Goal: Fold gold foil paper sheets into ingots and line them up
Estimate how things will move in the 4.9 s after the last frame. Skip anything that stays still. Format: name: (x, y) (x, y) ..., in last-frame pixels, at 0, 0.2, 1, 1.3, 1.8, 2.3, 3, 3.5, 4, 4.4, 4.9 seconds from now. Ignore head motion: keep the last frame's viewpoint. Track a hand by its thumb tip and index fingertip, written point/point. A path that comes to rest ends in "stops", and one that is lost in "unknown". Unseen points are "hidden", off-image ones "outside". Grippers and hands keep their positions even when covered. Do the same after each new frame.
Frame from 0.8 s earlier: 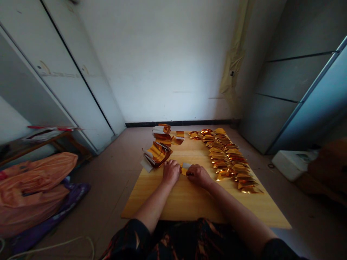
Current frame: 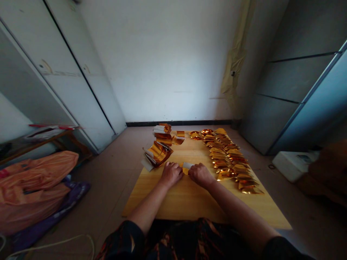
left hand: (183, 173)/(181, 172) (184, 173)/(181, 173) (182, 172)/(182, 172) (183, 176)/(184, 174) (183, 176)/(187, 173) (183, 177)/(187, 172) (186, 179)/(188, 173) (184, 170)/(184, 171) stops
right hand: (191, 174)/(191, 176) (191, 173)/(191, 176) (194, 171)/(191, 172) (194, 170)/(191, 171) (192, 168)/(192, 169) (191, 168)/(193, 168) (194, 168)/(193, 168) (194, 169)/(191, 170) (194, 177)/(188, 174) stops

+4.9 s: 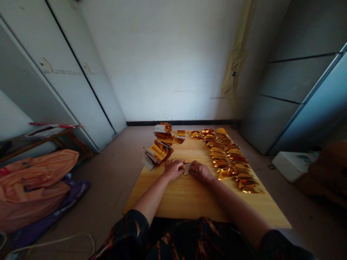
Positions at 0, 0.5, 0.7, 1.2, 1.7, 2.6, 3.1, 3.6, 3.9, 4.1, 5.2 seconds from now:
left hand: (184, 171)/(184, 169) (184, 171)/(184, 170) (184, 171)/(183, 170) (185, 172)/(185, 169) (185, 171)/(184, 170) (186, 173)/(183, 169) (187, 173)/(185, 164) (184, 173)/(186, 169) (185, 169)/(189, 167) (186, 166)/(189, 161) (186, 167)/(185, 165)
right hand: (191, 171)/(189, 173) (193, 171)/(189, 172) (190, 171)/(188, 171) (187, 170)/(187, 170) (187, 170)/(187, 169) (189, 170)/(188, 168) (189, 170)/(187, 172) (189, 175)/(191, 174) (193, 169)/(195, 169) stops

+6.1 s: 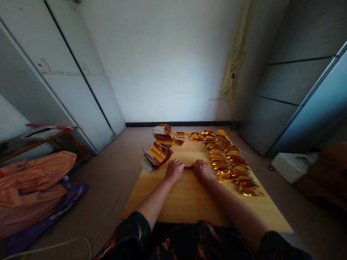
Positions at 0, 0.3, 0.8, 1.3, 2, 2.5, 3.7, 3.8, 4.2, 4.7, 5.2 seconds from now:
right hand: (193, 167)/(193, 168) (194, 164)/(193, 165) (194, 163)/(194, 164) (195, 162)/(195, 163) (193, 163)/(192, 164) (193, 163)/(192, 164) (192, 165)/(192, 163) stops

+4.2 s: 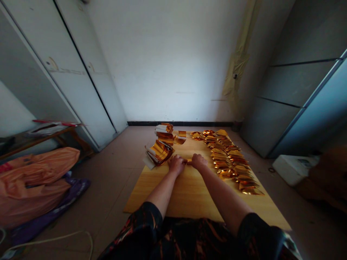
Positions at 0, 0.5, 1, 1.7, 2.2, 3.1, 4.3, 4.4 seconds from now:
gold foil paper ingot: (188, 162) (188, 162) (188, 162) (188, 161) (186, 161) (186, 162) (187, 156) (187, 154)
left hand: (184, 162)/(187, 161) (182, 162)/(186, 161) (183, 162)/(186, 162) (183, 163)/(185, 162) (183, 163)/(184, 160) (182, 161)/(184, 159) (183, 156)/(184, 152) (183, 155)/(184, 151)

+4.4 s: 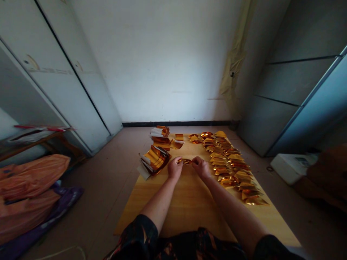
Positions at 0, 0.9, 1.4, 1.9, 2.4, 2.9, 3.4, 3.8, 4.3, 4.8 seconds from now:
gold foil paper ingot: (185, 162) (190, 152) (190, 152) (219, 132) stops
left hand: (181, 162)/(182, 157) (187, 152)/(185, 147) (187, 155)/(185, 148) (187, 158)/(188, 154) (188, 159)/(190, 156) (188, 159)/(190, 157) (188, 160)/(190, 157) (179, 166)/(182, 165) (160, 155)/(154, 154) (161, 157)/(157, 158)
right hand: (193, 163)/(192, 163) (195, 153)/(196, 150) (197, 153)/(196, 152) (218, 137)/(218, 136) (218, 135)/(219, 135) (218, 136)/(219, 136) (201, 136)/(201, 136) (189, 156)/(186, 156) (186, 158)/(185, 158) (184, 161)/(183, 161)

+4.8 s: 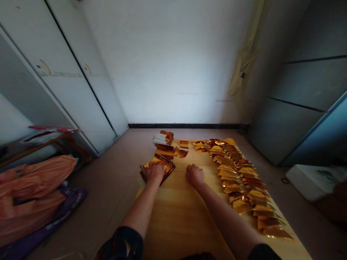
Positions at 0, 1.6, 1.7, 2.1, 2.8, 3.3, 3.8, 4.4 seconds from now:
gold foil sheet with white back: (156, 163) (160, 162) (159, 159) (181, 163) (187, 183) (192, 185) (195, 185) (193, 183)
left hand: (164, 166)/(160, 166) (162, 162)/(161, 164) (162, 160)/(161, 161) (174, 157)/(173, 155) (180, 176)/(182, 169) (193, 206)/(194, 186) (188, 187)/(192, 180) (185, 185)/(187, 173)
right hand: (189, 172)/(188, 172) (186, 186)/(185, 184) (186, 186)/(185, 184) (191, 178)/(189, 166) (195, 188)/(191, 183) (198, 192)/(196, 192) (201, 183)/(199, 182) (202, 181)/(201, 175)

